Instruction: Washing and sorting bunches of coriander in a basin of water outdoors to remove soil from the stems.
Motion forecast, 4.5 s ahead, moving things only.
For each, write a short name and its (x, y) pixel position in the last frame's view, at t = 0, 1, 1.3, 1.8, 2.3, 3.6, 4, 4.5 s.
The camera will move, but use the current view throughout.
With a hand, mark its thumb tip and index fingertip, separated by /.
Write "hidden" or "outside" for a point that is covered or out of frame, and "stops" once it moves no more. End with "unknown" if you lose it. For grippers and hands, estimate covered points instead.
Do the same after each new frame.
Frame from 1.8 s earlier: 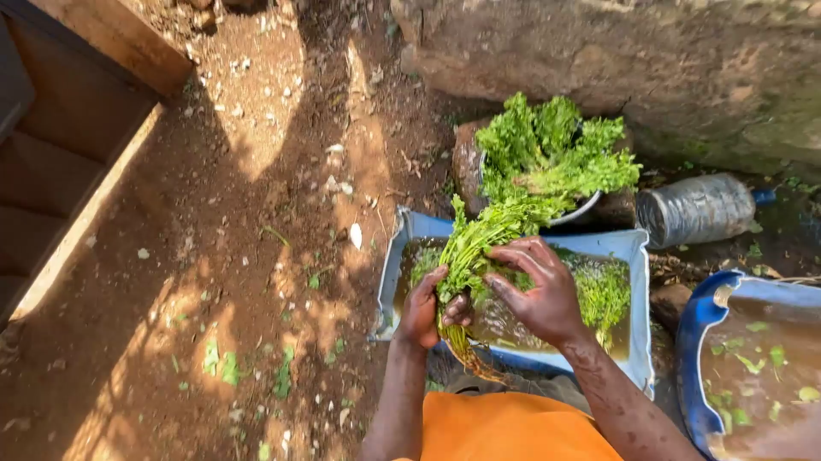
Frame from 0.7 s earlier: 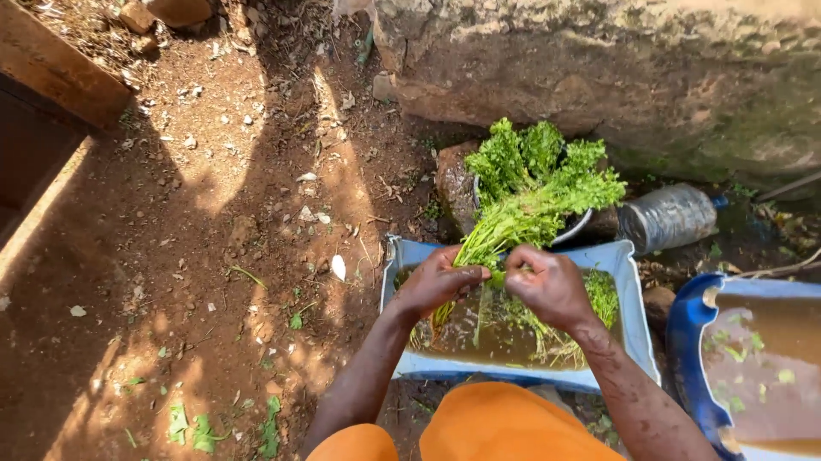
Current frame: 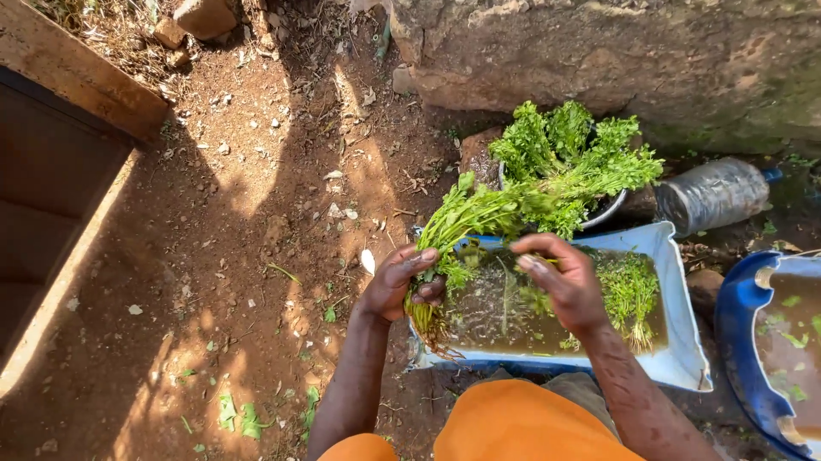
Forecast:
tied bunch of coriander with roots: (443, 233) (445, 270) (449, 273) (453, 277) (483, 270) (495, 286) (515, 285) (495, 284)
handful of plucked coriander leaves: hidden hidden hidden (539, 314) (524, 295) (571, 320) (540, 316) (595, 327)
left hand: (433, 257)/(451, 248) (423, 284)/(427, 301) (431, 295)/(436, 306) (463, 305)/(464, 295) (480, 292)/(486, 271) (496, 318)/(483, 294) (506, 315)/(501, 289) (487, 310)/(487, 291)
right hand: (525, 260)/(517, 248) (461, 291)/(454, 298) (468, 290)/(467, 303) (544, 281)/(538, 282) (493, 284)/(493, 266) (573, 282)/(559, 284) (522, 310)/(523, 304) (595, 308)/(581, 304)

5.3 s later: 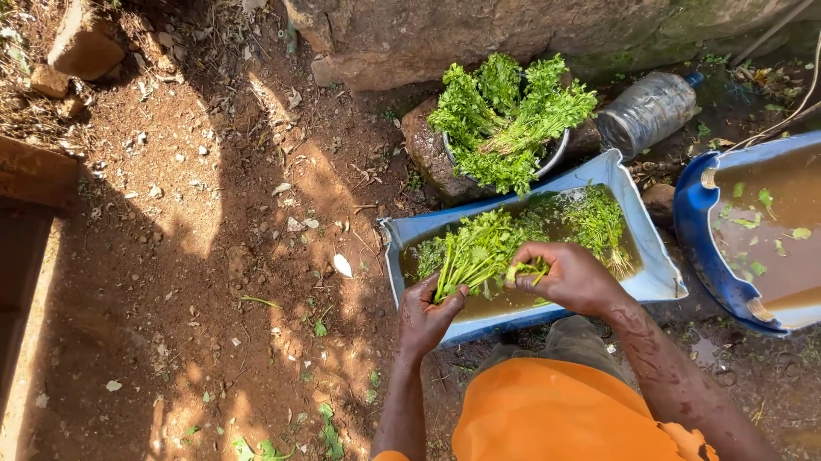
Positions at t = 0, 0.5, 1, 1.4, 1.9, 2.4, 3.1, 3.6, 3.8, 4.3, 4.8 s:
tied bunch of coriander with roots: (464, 262) (473, 265) (482, 274) (452, 271) (408, 226) (420, 211) (425, 229) (338, 211) (317, 196) (313, 221) (358, 237)
handful of plucked coriander leaves: (530, 270) (513, 276) (522, 267) (616, 260) (555, 278) (561, 238) (579, 248) (584, 253) (568, 258) (554, 240) (540, 288)
left hand: (464, 281)/(465, 285) (466, 286)/(464, 285) (488, 286)/(474, 301) (456, 317)/(442, 289) (400, 268)/(405, 255) (405, 255)/(414, 242) (395, 264)/(400, 236) (333, 238)/(355, 223) (295, 210)/(341, 216) (356, 237)/(347, 248) (398, 261)/(403, 271)
right hand: (517, 282)/(509, 273) (506, 283)/(493, 269) (511, 278)/(502, 271) (628, 243)/(625, 240) (547, 254)/(540, 243) (549, 216)/(545, 206) (591, 207)/(588, 207) (593, 232)/(585, 231) (564, 241)/(558, 233) (532, 235)/(522, 224) (509, 310)/(495, 294)

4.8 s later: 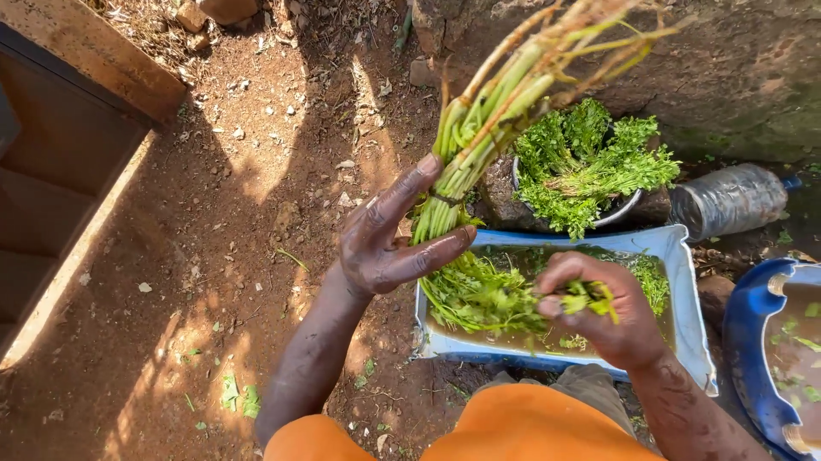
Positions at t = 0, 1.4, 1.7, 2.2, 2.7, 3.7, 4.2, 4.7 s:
tied bunch of coriander with roots: (449, 192) (502, 202) (486, 211) (514, 253) (502, 249) (488, 261) (459, 240) (469, 241)
handful of plucked coriander leaves: (585, 300) (571, 293) (556, 300) (539, 318) (556, 325) (534, 331) (538, 333) (546, 347)
left hand: (471, 228)/(482, 228) (468, 266)/(525, 231) (484, 256)/(491, 230) (489, 280)/(470, 273) (483, 274)/(475, 272) (462, 280)/(439, 275) (471, 259)/(444, 254) (475, 264)/(447, 253)
right hand: (550, 309)/(539, 294) (555, 282)/(550, 279) (538, 296)/(536, 291) (518, 305)/(510, 303) (531, 317)/(529, 310) (520, 311)/(505, 309) (515, 332)/(505, 332) (546, 310)/(526, 320)

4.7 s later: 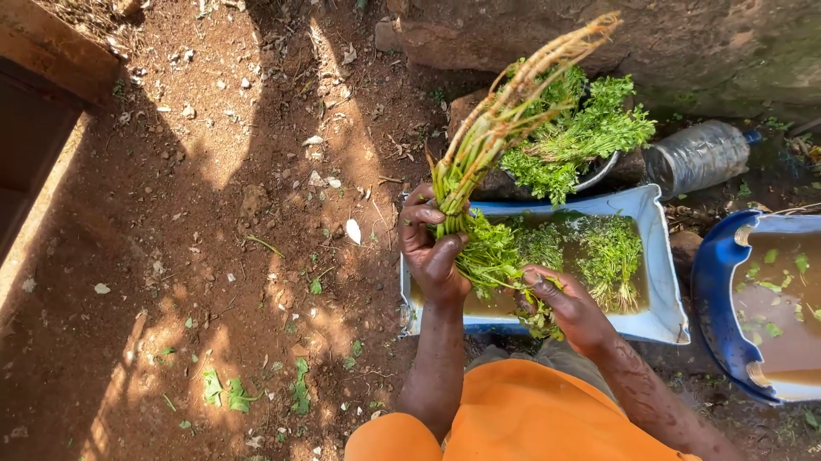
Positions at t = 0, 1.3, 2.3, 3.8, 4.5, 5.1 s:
tied bunch of coriander with roots: (455, 211) (401, 223) (382, 224) (408, 189) (399, 224) (400, 241)
handful of plucked coriander leaves: (539, 314) (552, 286) (528, 263) (555, 277) (550, 277) (542, 276)
left hand: (466, 235)/(435, 226) (420, 239)/(376, 237) (378, 229)/(336, 173) (413, 197)/(377, 162) (398, 231)/(354, 203) (398, 245)/(354, 214)
right hand: (537, 277)/(517, 288) (573, 255)/(568, 251) (509, 265)/(505, 259) (527, 287)/(539, 258) (539, 259)/(531, 259) (521, 272)/(515, 269)

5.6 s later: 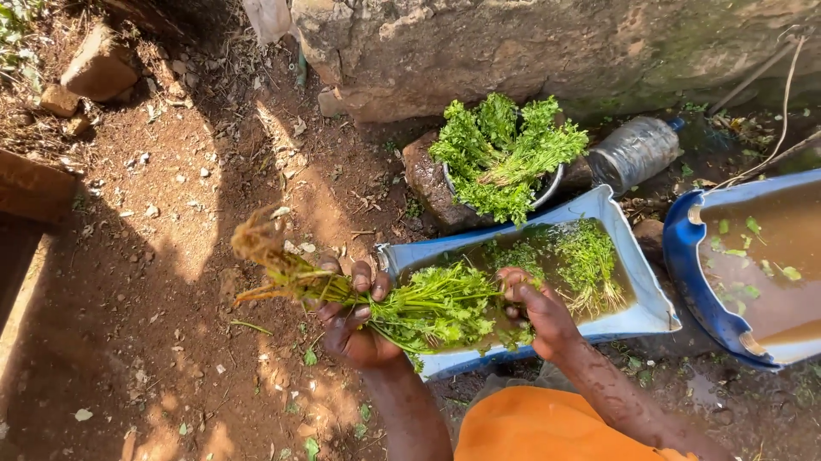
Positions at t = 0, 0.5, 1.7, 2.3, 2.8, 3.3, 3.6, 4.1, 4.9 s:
tied bunch of coriander with roots: (378, 307) (374, 317) (361, 308) (367, 302) (371, 299) (328, 288) (346, 283) (352, 280) (366, 277)
handful of plucked coriander leaves: (517, 314) (545, 301) (500, 318) (504, 276) (560, 294) (538, 303) (524, 300) (500, 313) (509, 304)
left hand: (365, 313)/(320, 269) (365, 333)/(317, 289) (341, 315)/(316, 275) unknown
right hand: (512, 289)/(510, 291) (555, 267)/(553, 271) (470, 321)/(469, 307) (478, 275)/(478, 277) (571, 256)/(560, 255) (516, 288)/(514, 283) (495, 297)/(487, 291) (488, 304)/(477, 292) (482, 311)/(482, 269)

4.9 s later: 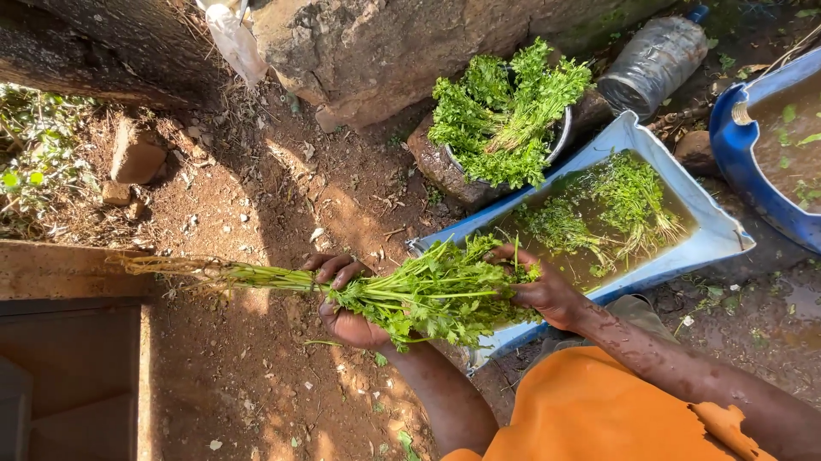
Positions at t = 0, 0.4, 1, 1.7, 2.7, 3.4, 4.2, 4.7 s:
tied bunch of coriander with roots: (372, 292) (382, 291) (385, 293) (381, 287) (387, 287) (385, 288) (396, 286) (414, 258)
handful of plucked coriander leaves: (526, 279) (515, 274) (516, 271) (511, 286) (522, 258) (516, 260) (523, 267) (527, 277)
left hand: (334, 300)/(304, 269) (331, 294)/(315, 266) (338, 302)/(326, 281) (333, 291)/(328, 276) (338, 288)/(328, 265) (346, 289)/(330, 262) (354, 285)/(341, 260) (362, 279)/(341, 253)
right hand: (498, 294)/(491, 250) (488, 282)/(500, 275) (502, 280)/(491, 247) (497, 285)/(480, 269) (502, 261)/(502, 249) (500, 269)/(503, 281) (509, 271)/(507, 280) (519, 277)/(515, 264)

